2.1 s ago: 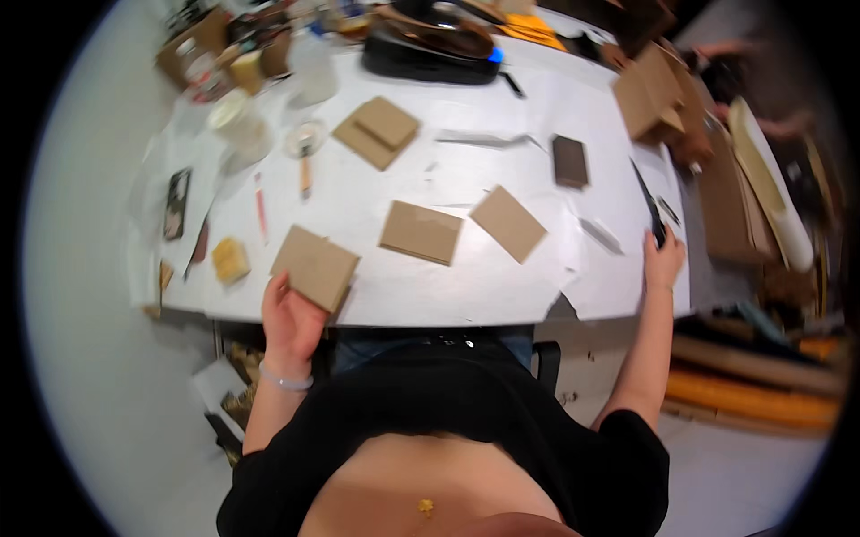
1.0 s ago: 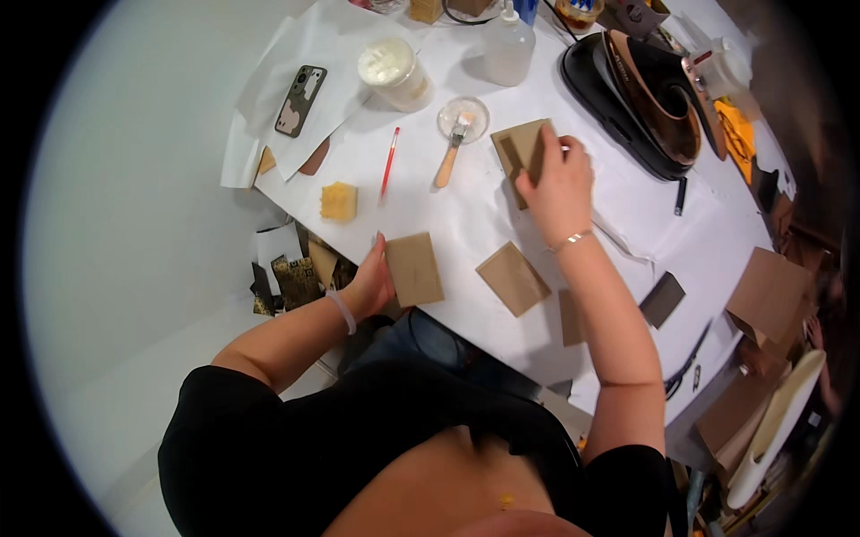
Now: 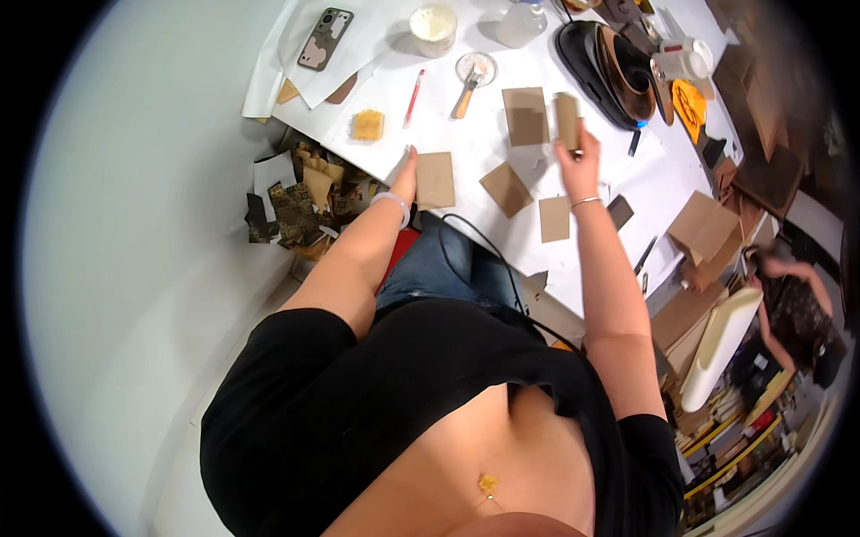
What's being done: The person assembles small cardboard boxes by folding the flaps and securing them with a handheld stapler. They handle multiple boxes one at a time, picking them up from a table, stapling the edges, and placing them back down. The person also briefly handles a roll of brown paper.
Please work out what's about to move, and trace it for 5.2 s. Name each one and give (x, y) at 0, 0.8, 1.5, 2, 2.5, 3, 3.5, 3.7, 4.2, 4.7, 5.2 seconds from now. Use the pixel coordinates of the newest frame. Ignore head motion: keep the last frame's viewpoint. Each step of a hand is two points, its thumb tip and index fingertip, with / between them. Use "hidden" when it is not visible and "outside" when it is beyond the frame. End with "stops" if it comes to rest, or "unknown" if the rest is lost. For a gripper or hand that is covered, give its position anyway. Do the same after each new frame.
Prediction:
tan cardboard panel with pencil mark: (434, 180) (432, 186) (465, 164) (550, 123) (522, 140) (441, 100) (407, 121) (426, 127) (467, 131) (595, 170) (594, 203)
tan cardboard panel with glue stain: (507, 188) (507, 188) (507, 188) (507, 188) (507, 188) (507, 188) (502, 186) (499, 188) (511, 203) (643, 269) (664, 306)
small stack of thin cardboard pieces: (567, 122) (517, 116) (531, 122) stops
left hand: (411, 148)/(433, 161) (409, 152)/(424, 167) (464, 154)/(466, 155) (554, 119)/(556, 109) (515, 124)/(521, 115) (434, 75)/(450, 76) (395, 94)/(415, 95) (415, 101)/(428, 103) (448, 91)/(478, 98) (575, 81)/(637, 140) (586, 124)/(636, 172)
right hand: (557, 142)/(575, 119) (512, 141)/(532, 108) (542, 220)/(541, 213) (568, 166)/(563, 155) (547, 197)/(529, 190) (531, 214)/(549, 201) (495, 204)/(525, 182) (493, 204)/(520, 186) (516, 211)/(521, 205) (674, 292)/(647, 235) (683, 332)/(675, 263)

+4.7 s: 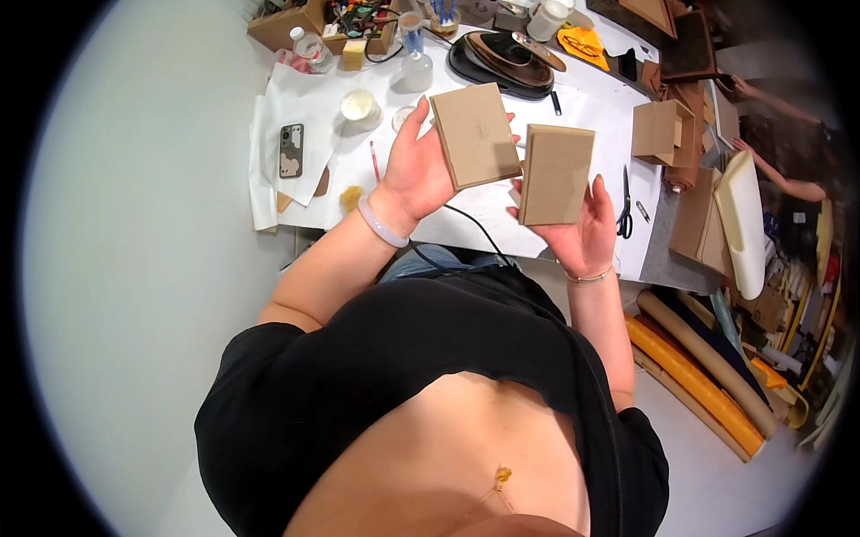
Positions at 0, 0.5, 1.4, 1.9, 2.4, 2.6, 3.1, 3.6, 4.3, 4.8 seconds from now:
tan cardboard panel with pencil mark: (476, 136) (488, 155) (515, 173) (513, 166) (516, 184) (513, 209) (508, 243) (483, 168) (497, 180) (509, 206)
tan cardboard panel with glue stain: (556, 175) (577, 182) (539, 179) (528, 176) (524, 200) (522, 226) (514, 261) (492, 180) (597, 190) (589, 202)
left hand: (426, 96)/(492, 100) (445, 114)/(505, 119) (494, 151)/(535, 135) (537, 186)/(522, 134) (513, 222)/(527, 163) (505, 236)/(530, 193) (488, 266)/(528, 235) (489, 170)/(487, 134) (498, 165)/(506, 147) (517, 185)/(519, 169)
right hand: (601, 176)/(550, 153) (615, 193)/(575, 154) (518, 208)/(558, 163) (512, 220)/(540, 168) (530, 243)/(533, 206) (543, 248)/(557, 225) (540, 261)/(549, 229) (496, 219)/(545, 159) (612, 218)/(592, 169) (596, 217)/(609, 184)

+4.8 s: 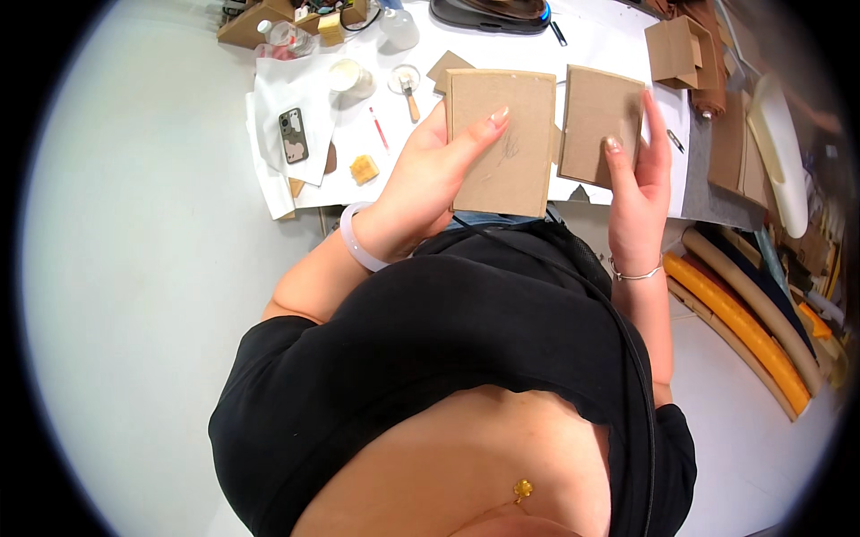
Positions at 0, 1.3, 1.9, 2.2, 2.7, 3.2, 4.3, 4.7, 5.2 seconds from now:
tan cardboard panel with pencil mark: (500, 142) (515, 160) (607, 183) (707, 238) (778, 293) (793, 285) (818, 267) (824, 254) (838, 225)
tan cardboard panel with glue stain: (601, 126) (563, 100) (691, 211) (717, 255) (777, 307) (779, 321) (806, 303) (819, 284) (841, 236)
left hand: (500, 115)/(507, 98) (530, 149)/(517, 113) (606, 157)/(615, 143) (714, 209)/(715, 209) (783, 305)/(785, 281) (802, 272)/(796, 271) (828, 259)/(820, 256) (831, 241)/(828, 243) (841, 223)/(837, 211)
right hand: (612, 142)/(622, 102) (566, 141)/(557, 135) (714, 225)/(697, 200) (733, 269)/(721, 246) (769, 318)/(765, 314) (778, 330)/(782, 321) (809, 315)/(809, 299) (822, 295)/(821, 278) (836, 242)/(845, 236)

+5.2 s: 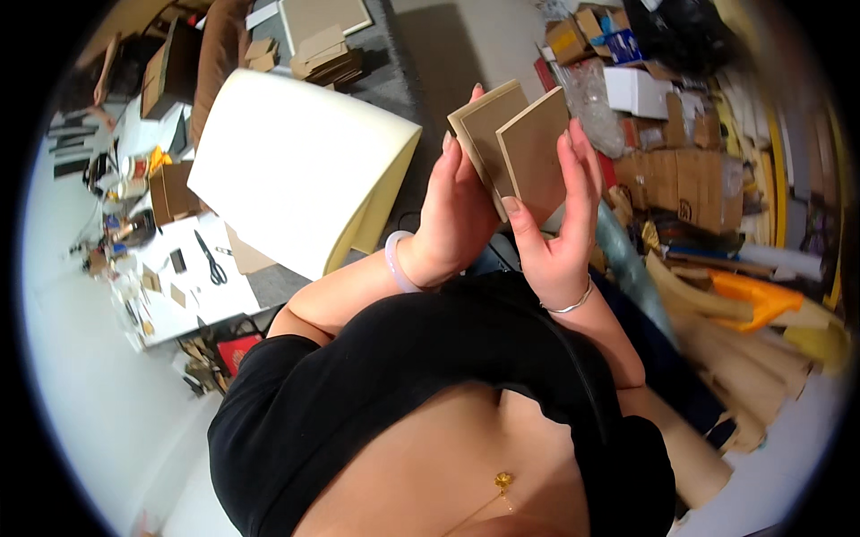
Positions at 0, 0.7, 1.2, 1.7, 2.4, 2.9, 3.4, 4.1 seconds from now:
tan cardboard panel with pencil mark: (486, 138) (525, 83) (430, 96) outside outside outside outside outside
tan cardboard panel with glue stain: (536, 156) (589, 48) outside outside outside outside outside outside
left hand: (441, 131)/(484, 95) (512, 76)/(510, 71) (425, 86)/(413, 93) outside outside outside outside outside
right hand: (516, 199)/(564, 136) (607, 54)/(581, 38) outside outside outside outside (324, 13)/(316, 12) (306, 15)/(309, 14)

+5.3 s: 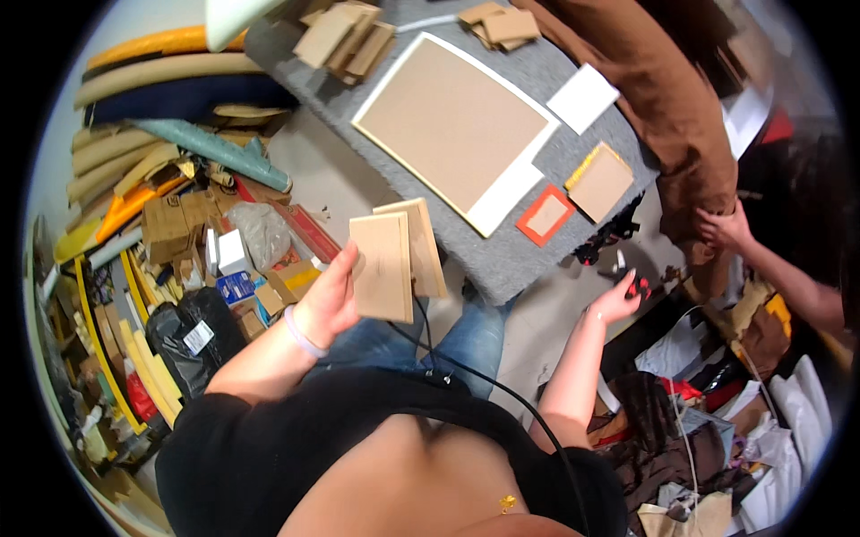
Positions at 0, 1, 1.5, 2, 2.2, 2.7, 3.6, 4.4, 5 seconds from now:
tan cardboard panel with pencil mark: (382, 266) (155, 142) (147, 133) (146, 70) (156, 48) (177, 12) outside outside outside
tan cardboard panel with glue stain: (419, 246) (161, 119) (153, 112) (157, 53) (167, 32) (189, 0) outside outside outside
black spring clamp with red tips and white handle: (632, 283) (240, 37) (203, 53) (282, 26) (281, 29) (270, 22) (251, 21) (171, 10) (166, 17)
black spring clamp with red tips: (637, 287) (170, 55) (156, 63) (242, 19) (242, 17) (228, 4) stops
left hand: (346, 240)/(388, 237) (136, 148)/(158, 127) (133, 141)/(148, 125) (133, 72)/(150, 61) (145, 49)/(161, 39) (171, 6)/(186, 2) outside outside outside
right hand: (633, 270)/(632, 277) (236, 5)/(235, 17) (202, 32)/(203, 43) (276, 27)/(291, 12) (276, 32)/(289, 16) (260, 39)/(266, 22) (246, 28)/(258, 16) (167, 18)/(172, 17) (162, 23)/(167, 22)

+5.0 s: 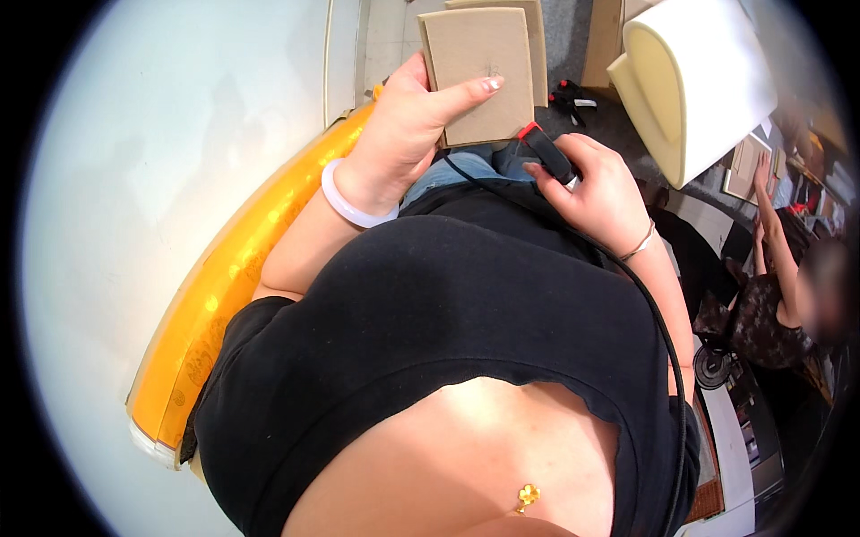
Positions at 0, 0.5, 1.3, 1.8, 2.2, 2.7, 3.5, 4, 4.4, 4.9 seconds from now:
tan cardboard panel with pencil mark: (478, 77) (495, 85) (419, 67) (420, 79) (442, 55) (459, 63) (455, 79) (457, 76) (435, 58) (471, 84)
tan cardboard panel with glue stain: (529, 47) (545, 55) (468, 43) (466, 60) (489, 25) (515, 16) (512, 22) (509, 18) (489, 19) (531, 7)
black spring clamp with red tips and white handle: (550, 154) (550, 156) (490, 136) (471, 156) (468, 148) (473, 166) (467, 186) (465, 182) (480, 155) (515, 199)
black spring clamp with red tips: (570, 98) (570, 98) (575, 108) (571, 100) (588, 89) (564, 75) (550, 77) (549, 83) (621, 65) (609, 66)
left hand: (496, 84)/(492, 51) (513, 96)/(503, 61) (427, 66)/(425, 45) (428, 77)/(426, 61) (448, 67)/(449, 32) (467, 81)/(468, 37) (461, 100)/(463, 53) (462, 100)/(467, 52) (443, 61)/(452, 33) (466, 60)/(483, 46)
right hand: (537, 171)/(559, 166) (538, 176)/(558, 163) (582, 129)/(595, 116) (573, 114)/(581, 97) (569, 95)/(576, 93) (553, 88)/(583, 94) (547, 94)/(575, 90) (548, 97)/(572, 92) (580, 74)/(594, 75) (543, 65)/(559, 50)

